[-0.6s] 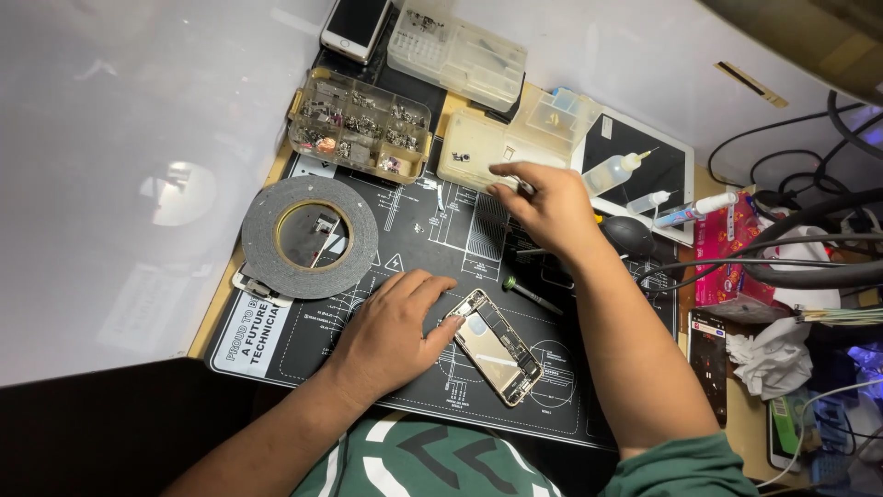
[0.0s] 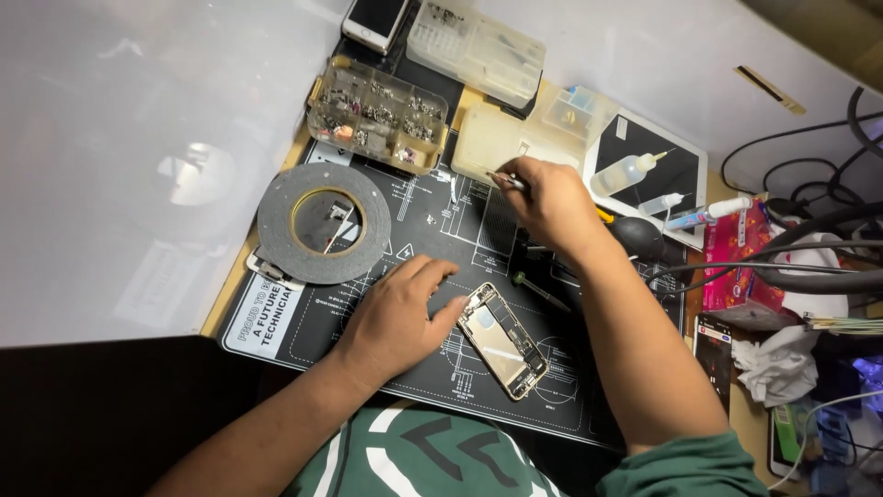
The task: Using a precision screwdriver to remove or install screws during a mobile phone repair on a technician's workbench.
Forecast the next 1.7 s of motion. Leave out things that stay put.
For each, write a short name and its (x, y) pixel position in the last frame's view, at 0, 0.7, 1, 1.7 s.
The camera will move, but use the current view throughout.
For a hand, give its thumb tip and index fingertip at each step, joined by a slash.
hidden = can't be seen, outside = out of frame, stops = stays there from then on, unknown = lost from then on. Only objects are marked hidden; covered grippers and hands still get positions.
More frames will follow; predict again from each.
metal tweezers: (509, 179) (494, 290) (505, 291) (508, 317)
small dark phone component: (490, 174) (476, 298) (485, 296) hidden
left hand: (461, 302)/(457, 271) (470, 322)/(472, 296) (468, 320)/(472, 298) (469, 320)/(482, 286)
right hand: (501, 182)/(501, 175) (502, 294)/(503, 288) (509, 297)/(505, 285) (515, 312)/(493, 288)

